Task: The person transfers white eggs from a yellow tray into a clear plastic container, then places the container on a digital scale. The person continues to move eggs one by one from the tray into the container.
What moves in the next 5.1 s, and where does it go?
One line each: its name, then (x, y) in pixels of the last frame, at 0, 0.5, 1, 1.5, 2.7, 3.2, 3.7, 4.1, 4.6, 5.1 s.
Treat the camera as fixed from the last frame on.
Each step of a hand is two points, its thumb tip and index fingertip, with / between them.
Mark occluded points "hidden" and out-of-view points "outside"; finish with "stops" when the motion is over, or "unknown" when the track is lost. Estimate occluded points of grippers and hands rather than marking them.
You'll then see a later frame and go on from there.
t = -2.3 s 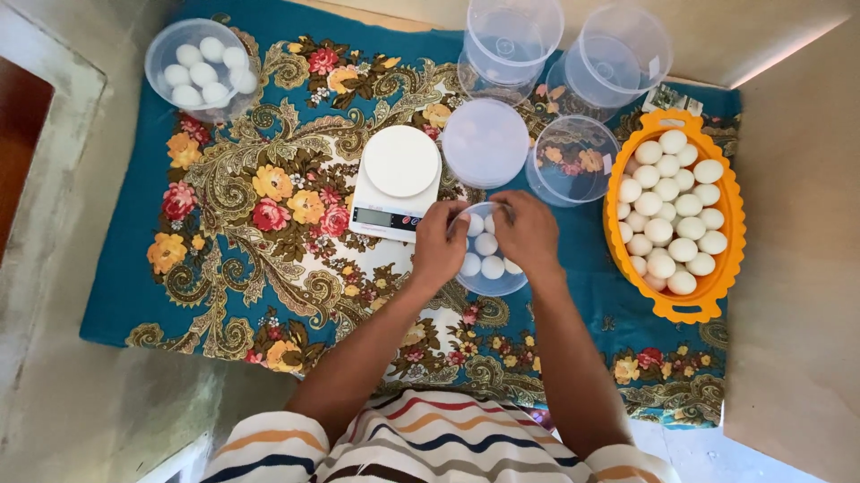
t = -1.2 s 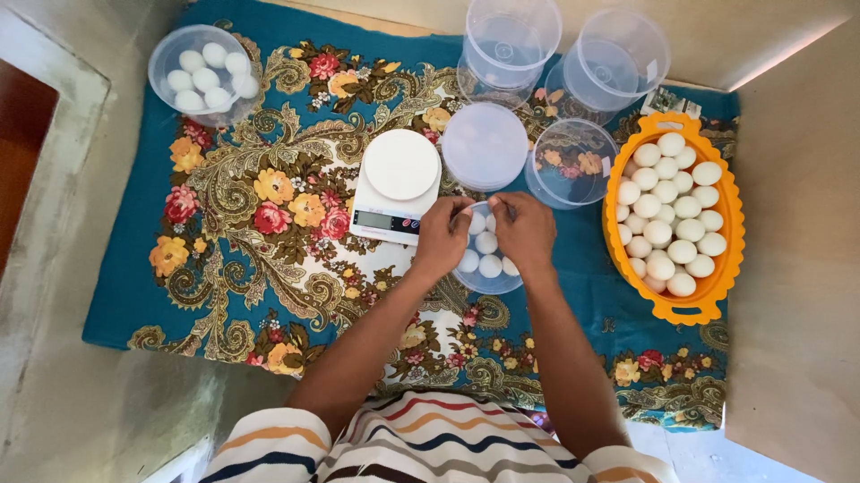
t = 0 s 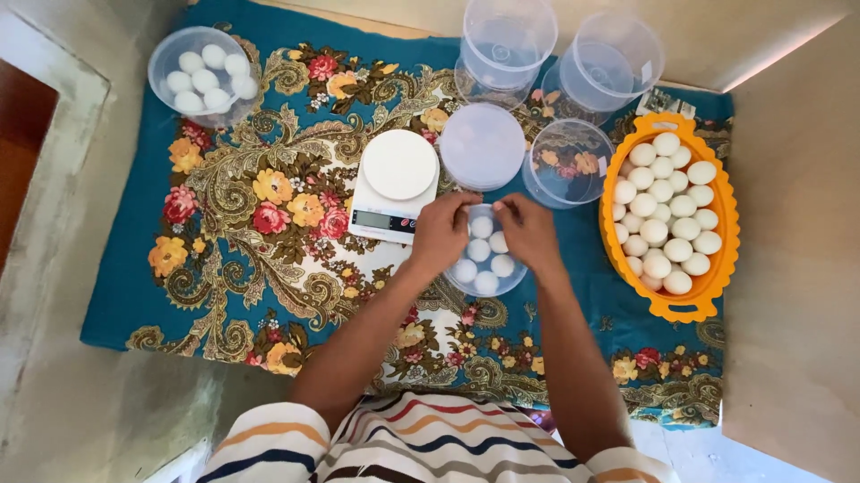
left hand: (462, 209)/(480, 202) (472, 203)/(481, 199) (472, 202)/(479, 198) (480, 215)/(498, 201) (476, 212)/(470, 209) (496, 224)/(502, 219) (475, 218)/(471, 214) (485, 221)/(485, 216) (474, 216)/(469, 217) (478, 223)/(474, 214)
right hand: (500, 209)/(495, 211) (501, 206)/(498, 210) (506, 207)/(502, 207) (521, 228)/(524, 224) (512, 230)/(514, 231) (507, 230)/(508, 227) (507, 228)/(508, 227) (497, 226)/(497, 225) (501, 224)/(499, 223) (513, 225)/(512, 219)

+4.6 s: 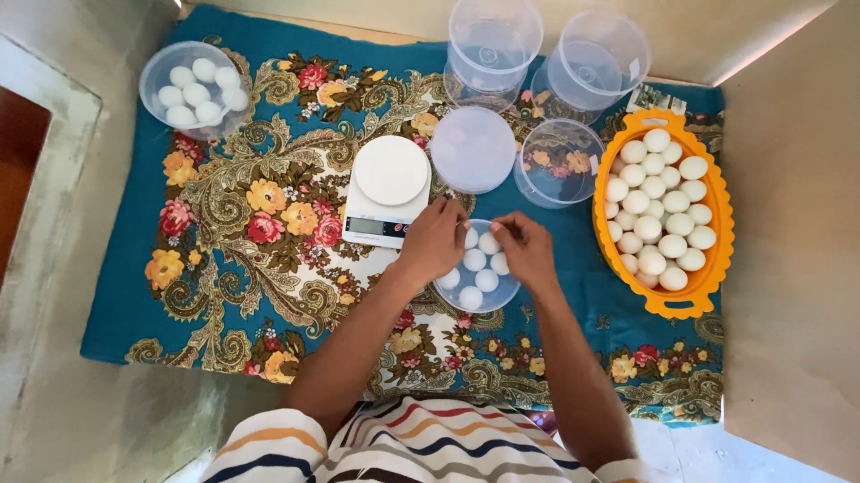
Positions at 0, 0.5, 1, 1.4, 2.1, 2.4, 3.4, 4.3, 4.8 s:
clear lidded plastic container of eggs: (477, 266) (479, 263) (478, 263) (477, 262) (476, 262) (473, 263) (458, 257) (409, 241) (375, 225)
left hand: (466, 220)/(461, 221) (470, 227)/(466, 218) (476, 247)/(489, 214) (477, 245)/(489, 212) (470, 296)/(441, 232) (473, 315)/(437, 237) (452, 306)/(414, 235) (409, 294)/(357, 220) (379, 277)/(317, 215)
right hand: (494, 227)/(492, 226) (505, 228)/(504, 221) (492, 248)/(497, 217) (493, 244)/(494, 214) (494, 288)/(524, 232) (469, 320)/(517, 245) (457, 304)/(494, 243) (415, 290)/(451, 220) (388, 280)/(420, 205)

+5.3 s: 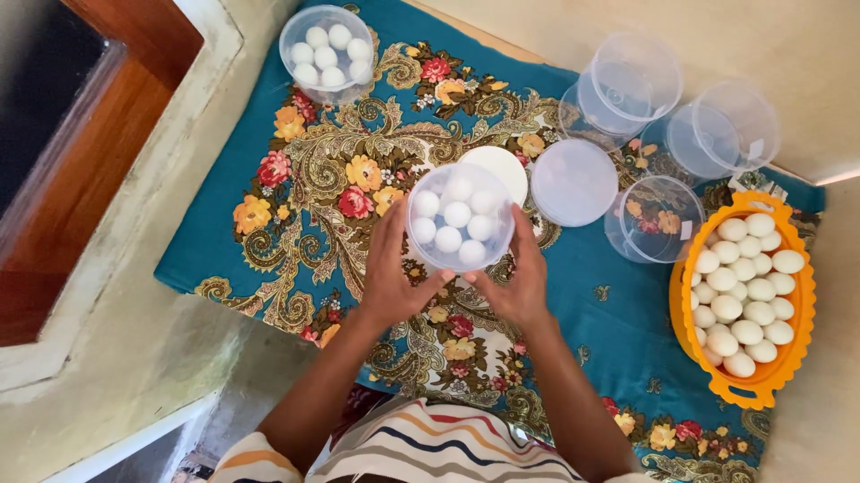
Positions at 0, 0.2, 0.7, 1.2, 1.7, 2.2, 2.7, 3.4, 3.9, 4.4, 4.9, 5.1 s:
clear lidded plastic container of eggs: (460, 217) (450, 198) (430, 160) (423, 127) (420, 113) (419, 103) stops
left hand: (451, 270)/(405, 197) (439, 252)/(398, 182) (418, 211)/(399, 166) (420, 181)/(392, 134) (417, 161)/(388, 116) (416, 148)/(388, 106) (411, 141)/(387, 105) (406, 137)/(384, 98) stops
right hand: (463, 271)/(513, 207) (454, 254)/(491, 197) (432, 214)/(461, 162) (421, 179)/(446, 133) (423, 160)/(444, 114) (425, 150)/(442, 106) (431, 142)/(439, 105) (430, 134)/(439, 103) stops

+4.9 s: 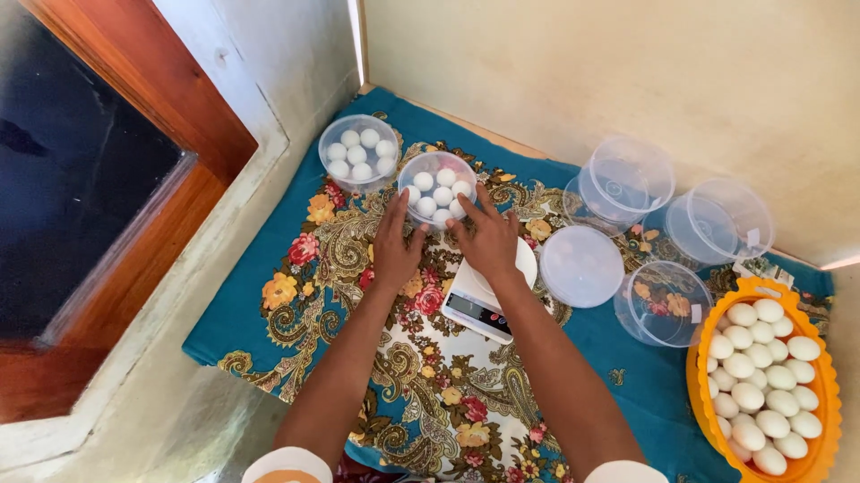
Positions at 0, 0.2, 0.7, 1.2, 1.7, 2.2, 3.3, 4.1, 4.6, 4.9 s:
open clear plastic container: (662, 303) (662, 303) (662, 303) (662, 303) (662, 303) (662, 303) (662, 303) (663, 325) (658, 338) (656, 353)
left hand: (426, 225)/(407, 190) (424, 225)/(408, 190) (424, 224)/(408, 190) (426, 228)/(406, 192) (432, 236)/(400, 199) (443, 257)/(421, 223) (650, 386)/(658, 360) (658, 375)/(666, 349) (653, 384)/(657, 367) (648, 390)/(649, 381)
right hand: (449, 220)/(459, 195) (449, 219)/(460, 195) (449, 218)/(459, 195) (452, 219)/(458, 193) (469, 259)/(489, 222) (515, 319)/(542, 286) (644, 399)/(675, 379) (664, 389)/(687, 368) (658, 400)/(678, 386) (662, 414)/(677, 400)

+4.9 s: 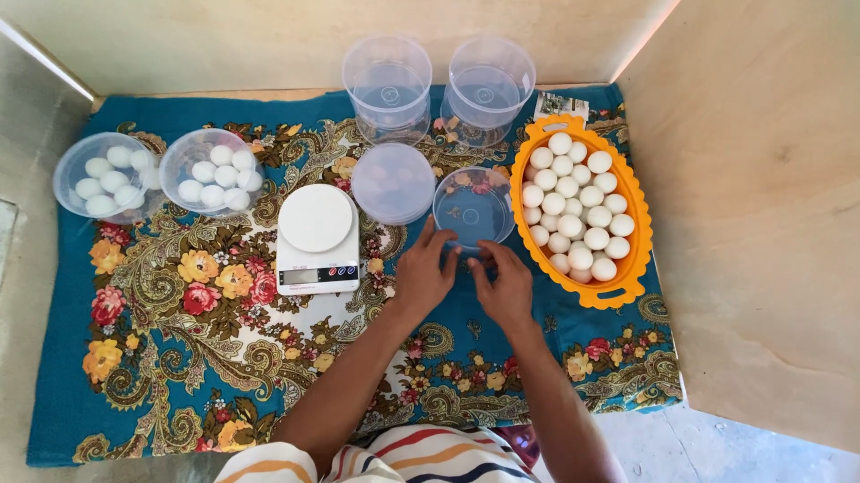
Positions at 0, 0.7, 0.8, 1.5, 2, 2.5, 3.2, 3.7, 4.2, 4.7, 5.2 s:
white egg: (570, 225) (570, 225) (570, 225) (570, 225) (570, 225) (570, 225) (572, 221) (576, 219) (563, 214) (536, 215) (501, 218)
left hand: (455, 246)/(454, 237) (457, 261)/(456, 258) (457, 262)/(455, 258) (478, 265)/(469, 239) (550, 242)/(548, 225) (568, 224)/(569, 214) (571, 227)/(574, 211) (577, 224)/(581, 208) (569, 224)/(576, 200) (539, 223)/(544, 203) (498, 228)/(508, 204)
right hand: (472, 259)/(478, 241) (479, 272)/(481, 259) (479, 272)/(481, 260) (504, 273)/(511, 255) (576, 242)/(588, 226) (577, 232)/(591, 213) (579, 233)/(589, 213) (582, 232)/(593, 212) (574, 230)/(583, 202) (542, 232)/(554, 203) (504, 233)/(511, 205)

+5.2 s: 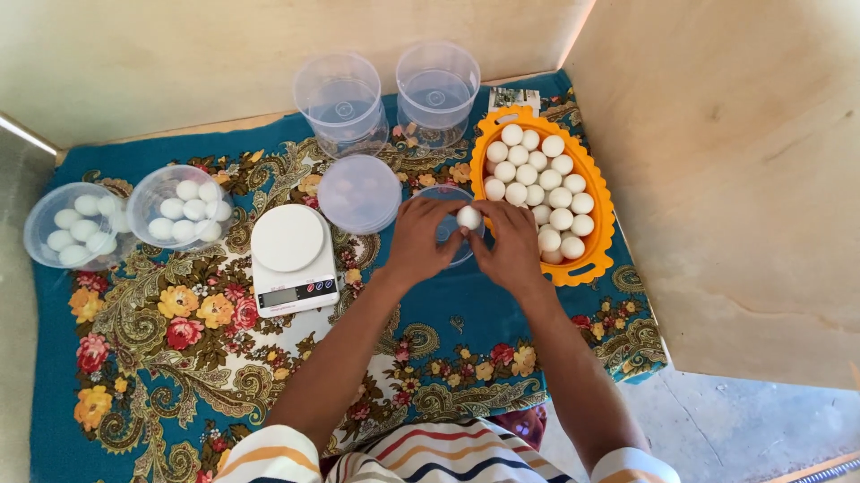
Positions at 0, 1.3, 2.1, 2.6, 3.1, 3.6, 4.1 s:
white egg: (469, 217) (423, 223) (426, 219) (426, 215) (426, 215) (425, 214) (431, 210)
left hand: (462, 226)/(468, 203) (412, 229)/(416, 210) (413, 223)/(418, 215) (417, 220)/(421, 208) (418, 215)/(421, 208) (409, 209)/(419, 208) (430, 209)/(427, 203)
right hand: (468, 231)/(470, 203) (430, 232)/(422, 209) (437, 235)/(426, 206) (435, 232)/(424, 201) (439, 235)/(422, 198) (438, 231)/(423, 198) (440, 222)/(427, 194)

